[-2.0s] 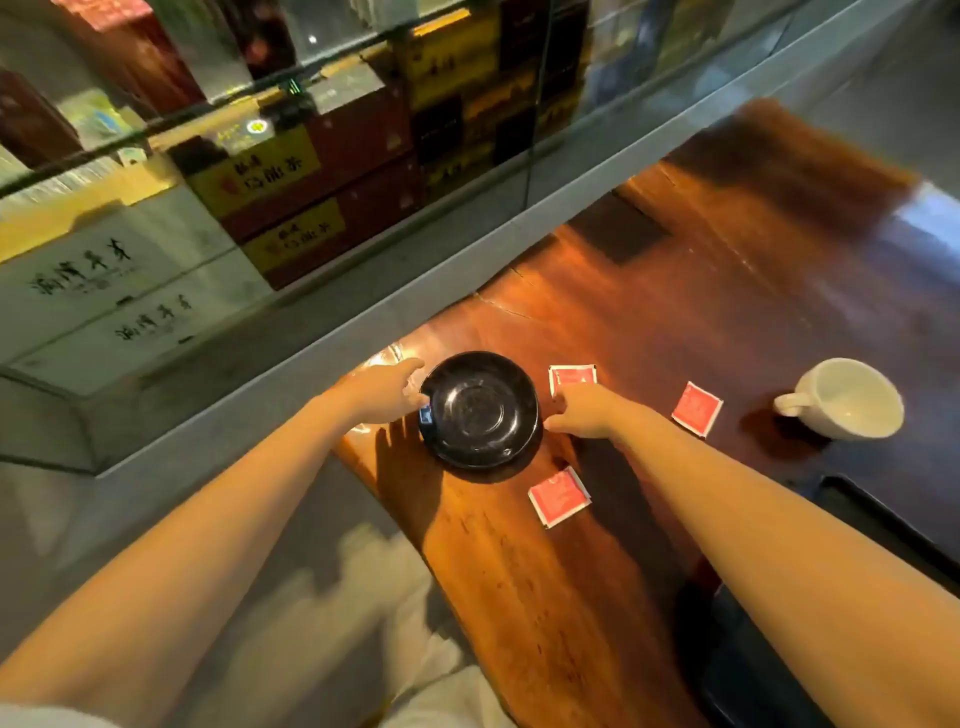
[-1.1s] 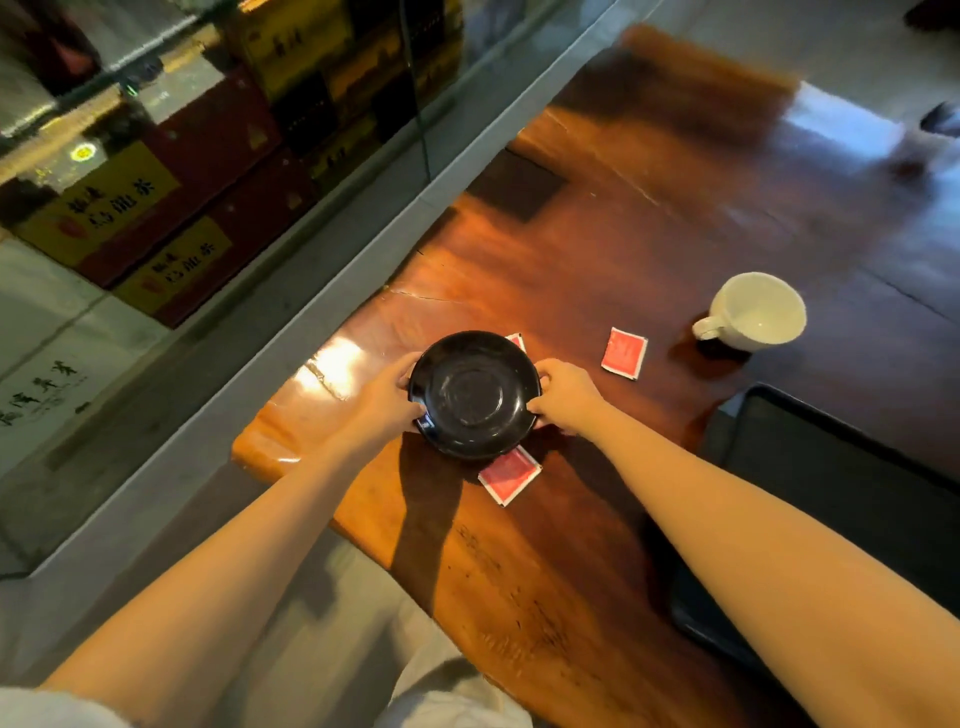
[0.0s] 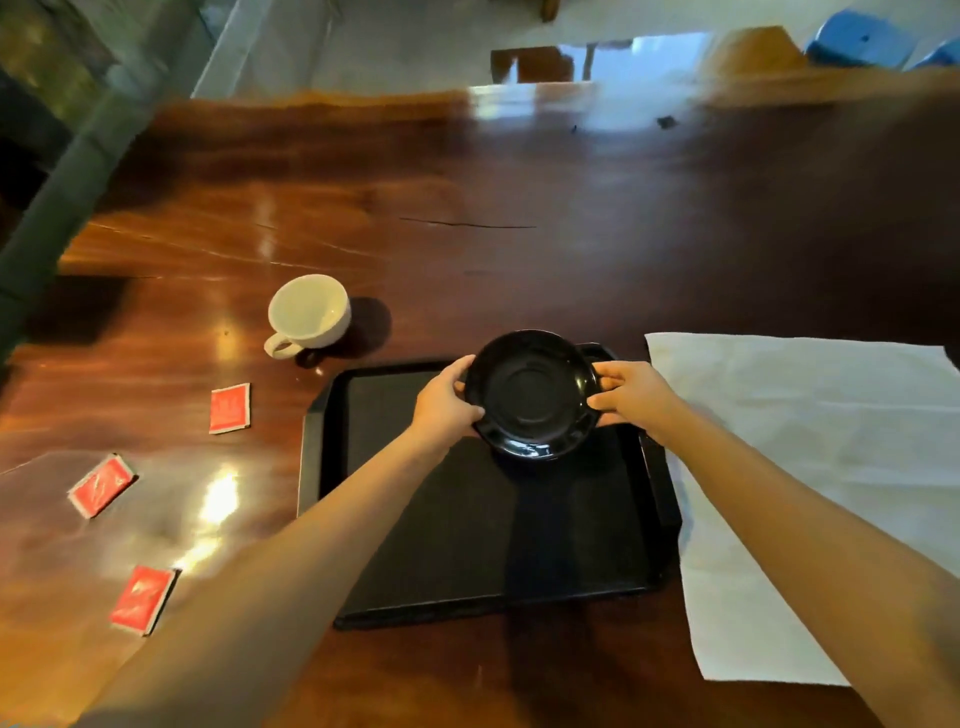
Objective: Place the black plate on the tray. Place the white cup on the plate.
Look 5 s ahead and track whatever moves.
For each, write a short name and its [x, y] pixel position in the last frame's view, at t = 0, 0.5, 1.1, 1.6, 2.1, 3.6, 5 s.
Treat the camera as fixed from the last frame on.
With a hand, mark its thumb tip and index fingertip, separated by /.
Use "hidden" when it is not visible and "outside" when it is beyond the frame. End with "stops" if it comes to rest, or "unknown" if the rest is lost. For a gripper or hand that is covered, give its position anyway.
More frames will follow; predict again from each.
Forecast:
black plate: [531, 393] [558, 402] [561, 410] [556, 411] [559, 419] stops
white cup: [310, 312] [310, 312] [310, 312] [310, 312] [310, 312] [359, 271] [607, 354]
left hand: [479, 414]/[475, 356] [510, 409]/[516, 365] [499, 409]/[511, 359] [510, 411]/[493, 373] [374, 398]/[373, 386] [344, 312]/[331, 277] [607, 405]/[578, 331]
right hand: [592, 406]/[583, 372] [612, 409]/[610, 396] [612, 425]/[621, 378] [607, 407]/[614, 378] [486, 374]/[491, 336] [362, 318]/[378, 250] [614, 418]/[637, 339]

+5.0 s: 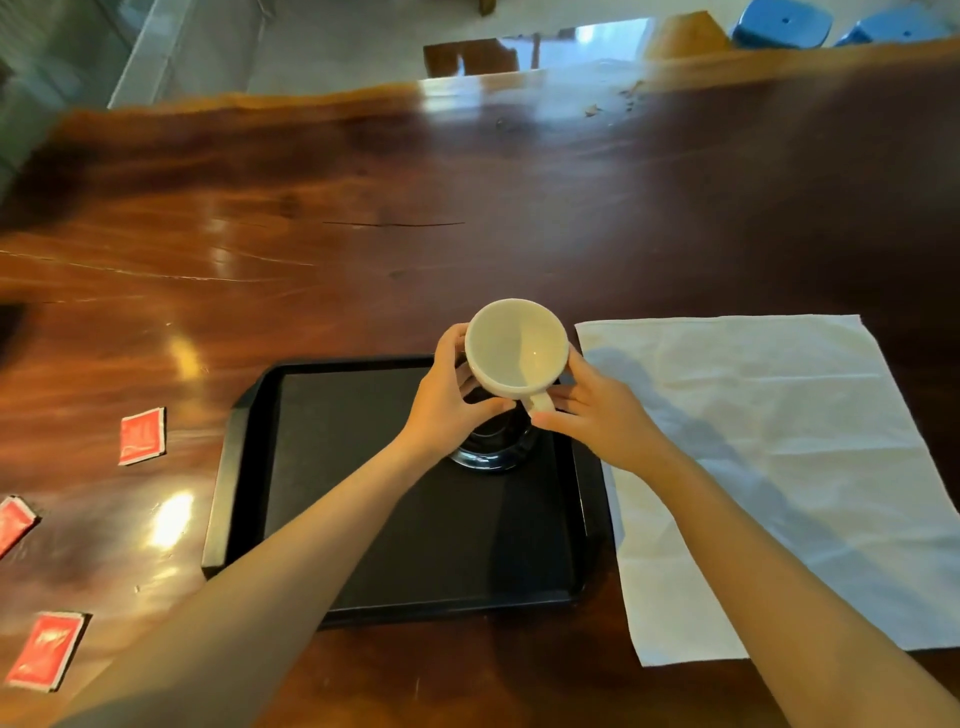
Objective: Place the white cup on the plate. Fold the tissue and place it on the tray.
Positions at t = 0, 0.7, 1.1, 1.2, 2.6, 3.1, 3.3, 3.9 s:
white cup: [516, 348] [485, 394] stops
white tissue: [765, 474] [765, 474] [765, 474] [765, 474] [765, 474] [765, 474] [765, 474] [771, 450]
left hand: [519, 401]/[485, 327] [494, 440]/[450, 393] [492, 442]/[446, 399] [492, 442]/[446, 399] [613, 579]/[610, 533] [687, 635]/[686, 606] [691, 643]/[688, 621] [727, 581]/[740, 559]
right hand: [527, 413]/[548, 330] [533, 401]/[513, 367] [529, 398]/[513, 366] [530, 400]/[515, 367] [707, 578]/[719, 531] [794, 641]/[767, 568] [816, 653]/[785, 580] [878, 589]/[856, 603]

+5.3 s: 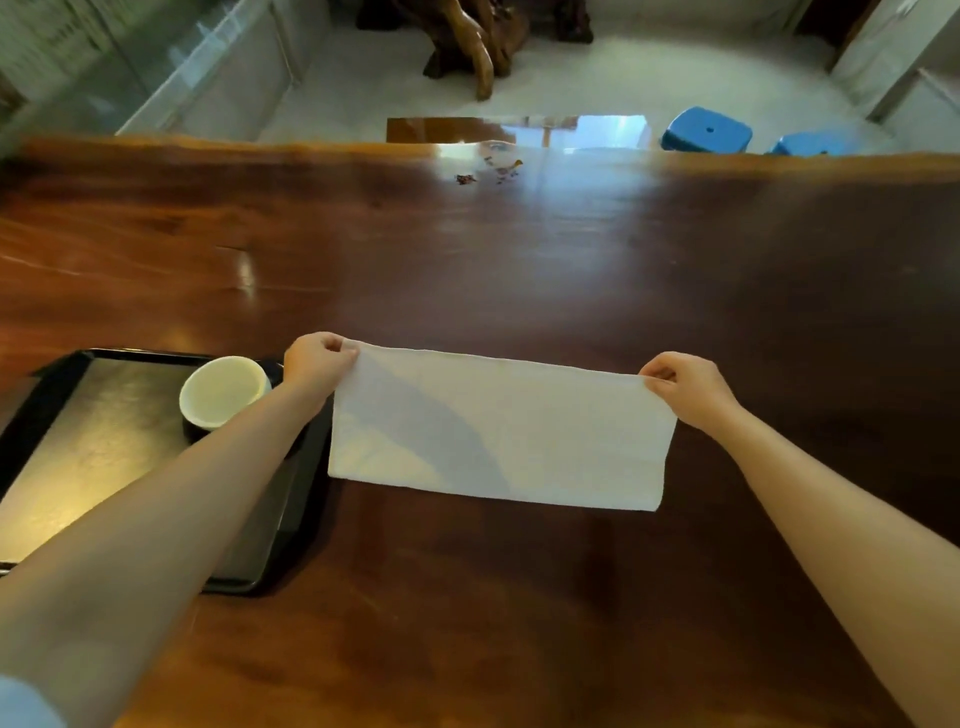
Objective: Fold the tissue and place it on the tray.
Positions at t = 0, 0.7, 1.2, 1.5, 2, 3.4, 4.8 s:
white tissue: [501, 428] [499, 448] [502, 455] [504, 449] [508, 445] [517, 437] [514, 417]
left hand: [353, 348]/[357, 351] [371, 346]/[372, 349] [378, 352]/[377, 355] [393, 345]/[392, 344] [397, 332]/[396, 344] [425, 375]/[409, 348] [426, 427]/[406, 391]
right hand: [647, 376]/[642, 376] [617, 364]/[614, 367] [618, 384]/[617, 383] [623, 378]/[625, 382] [638, 389]/[637, 385] [566, 388]/[577, 363] [519, 432]/[526, 396]

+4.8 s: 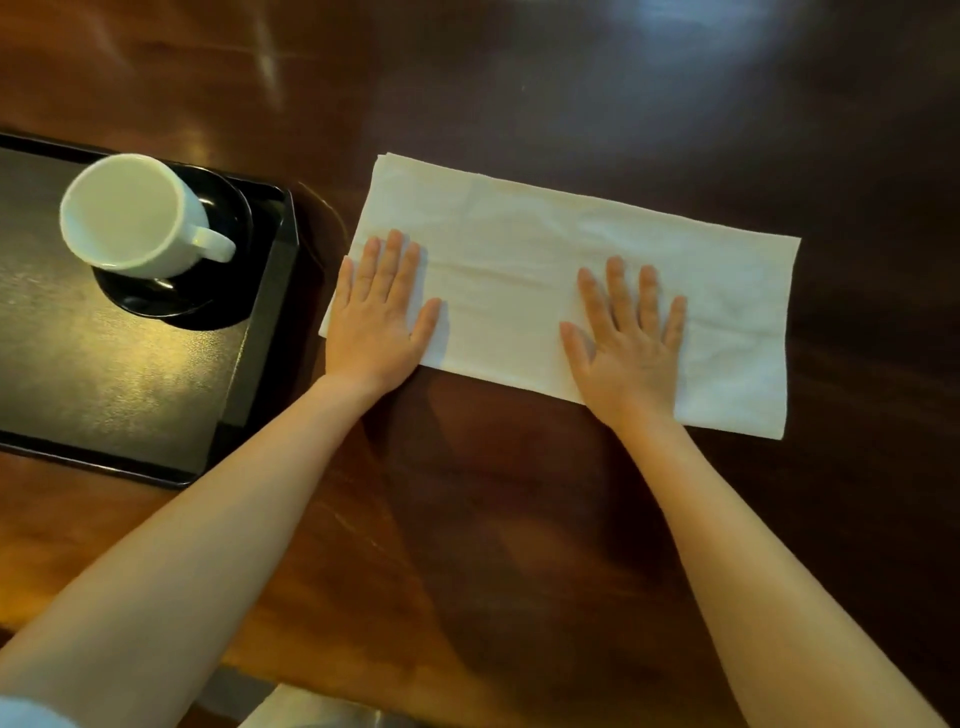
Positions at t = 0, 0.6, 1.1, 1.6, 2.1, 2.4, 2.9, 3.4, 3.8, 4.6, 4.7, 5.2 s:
white tissue: [567, 293] [567, 307] [570, 312] [586, 275] [579, 265] [579, 262] [576, 267] [575, 268] [580, 282] [593, 302] [596, 320] [599, 321]
left hand: [436, 300]/[411, 240] [404, 367]/[412, 289] [358, 337]/[374, 317] [363, 220]/[376, 240] [390, 197]/[371, 204] [382, 204]/[344, 191] [487, 247]/[459, 193] [463, 257]/[433, 196] [407, 305]/[454, 247] [378, 224]/[390, 232] [392, 250]/[398, 253] [404, 254]/[394, 217]
right hand: [572, 323]/[594, 268] [726, 418]/[735, 365] [771, 419]/[764, 407] [840, 261]/[813, 286] [798, 236]/[803, 259] [793, 243]/[838, 232] [553, 266]/[561, 212] [689, 289]/[715, 232] [776, 344]/[754, 271] [850, 309]/[828, 306] [833, 320]/[817, 320] [826, 316]/[846, 294]

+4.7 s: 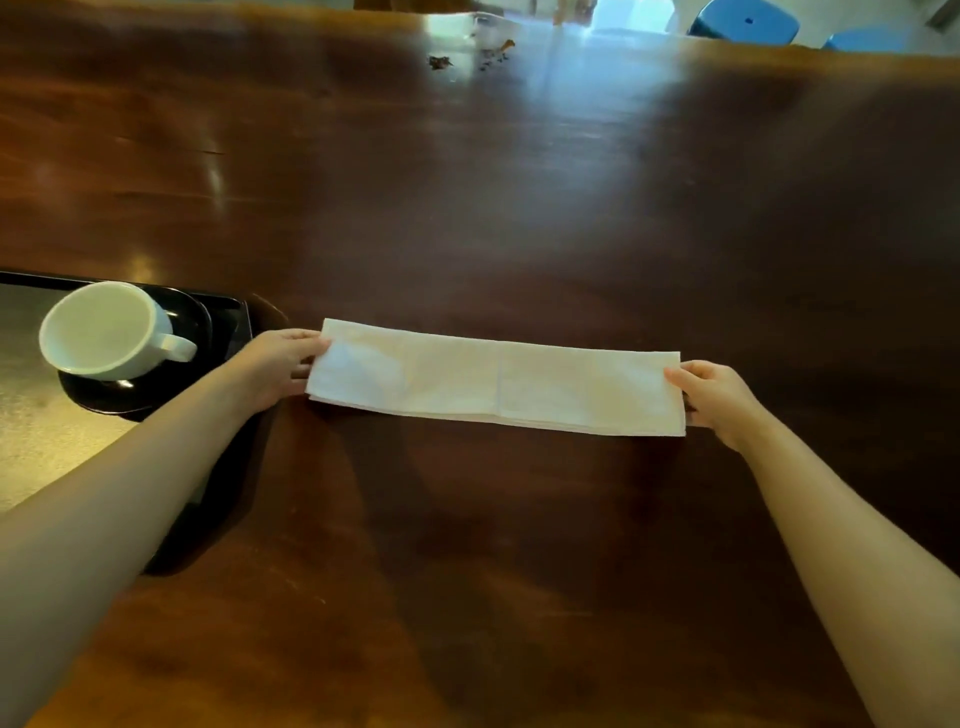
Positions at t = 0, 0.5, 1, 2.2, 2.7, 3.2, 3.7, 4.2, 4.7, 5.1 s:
white tissue: [499, 383] [499, 383] [495, 383] [482, 384] stops
left hand: [331, 341]/[336, 343] [340, 344]/[332, 317] [478, 389]/[473, 359] [478, 409]/[457, 388] [470, 415]/[464, 394] [474, 406]/[467, 384] [474, 424]/[481, 401] [505, 450]/[483, 405] [488, 444]/[482, 400] [481, 415]/[470, 377]
right hand: [666, 367]/[661, 369] [657, 364]/[671, 348] [522, 368]/[534, 344] [518, 387]/[527, 370] [528, 375]/[532, 378] [529, 375]/[536, 380] [504, 361]/[491, 341] [509, 342]/[504, 342] [517, 357]/[507, 353] [503, 389]/[494, 351]

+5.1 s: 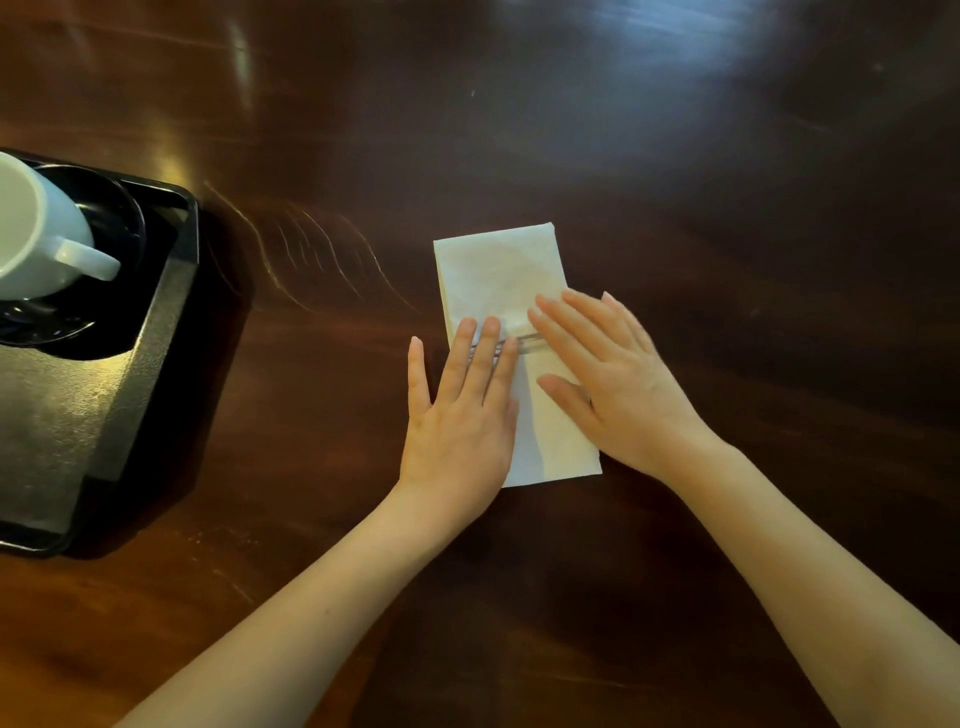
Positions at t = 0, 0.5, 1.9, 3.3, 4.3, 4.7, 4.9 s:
white tissue: [514, 350] [515, 351] [516, 361] [519, 301] [507, 297] [505, 305] [505, 307]
left hand: [510, 398]/[502, 340] [477, 367]/[493, 339] [466, 457]/[481, 374] [481, 312]/[497, 305] [465, 266]/[452, 254] [453, 286]/[437, 251] [448, 304]/[444, 256]
right hand: [547, 369]/[540, 309] [570, 373]/[551, 318] [580, 452]/[555, 355] [564, 330]/[568, 341] [561, 323]/[566, 303] [557, 318]/[567, 291] [559, 321]/[575, 272]

